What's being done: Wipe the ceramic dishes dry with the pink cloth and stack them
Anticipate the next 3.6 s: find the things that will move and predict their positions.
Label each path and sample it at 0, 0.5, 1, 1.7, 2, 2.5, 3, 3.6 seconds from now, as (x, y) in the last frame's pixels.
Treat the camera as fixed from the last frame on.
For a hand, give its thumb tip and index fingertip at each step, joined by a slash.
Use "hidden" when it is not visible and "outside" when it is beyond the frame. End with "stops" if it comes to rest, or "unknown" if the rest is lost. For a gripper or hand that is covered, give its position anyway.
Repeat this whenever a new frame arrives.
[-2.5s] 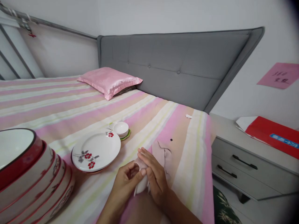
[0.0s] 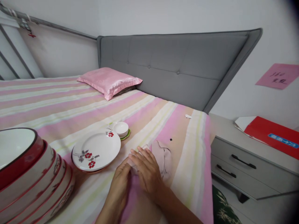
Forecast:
pink cloth: (135, 163) (150, 163) (149, 157) (140, 154) (149, 161) (151, 171) (133, 169) (146, 162)
left hand: (135, 158)/(139, 153) (139, 159)/(145, 160) (137, 158)/(142, 157) (135, 157)/(138, 156) (134, 155)/(138, 152) (131, 155)/(136, 151) (132, 157)/(133, 159) (131, 155)/(135, 151)
right hand: (140, 167)/(129, 154) (154, 148)/(155, 140) (148, 155)/(146, 149) (144, 163)/(135, 159) (151, 152)/(143, 146) (152, 159)/(144, 152) (142, 176)/(130, 175) (144, 157)/(138, 144)

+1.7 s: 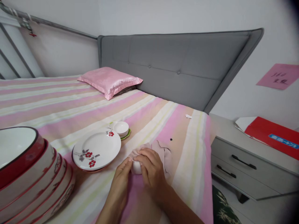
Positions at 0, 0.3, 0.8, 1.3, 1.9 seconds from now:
small white ceramic bowl: (138, 164) (139, 160) (138, 160) (137, 155) (137, 160)
pink cloth: (140, 154) (149, 160) (151, 171) (133, 168) (146, 162)
left hand: (135, 157)/(139, 155) (135, 155)/(139, 152) (131, 155)/(136, 151) (132, 156)/(133, 158) (131, 155)/(135, 150)
right hand: (144, 163)/(135, 158) (151, 152)/(144, 146) (152, 159)/(144, 152) (142, 175)/(130, 174) (144, 157)/(139, 143)

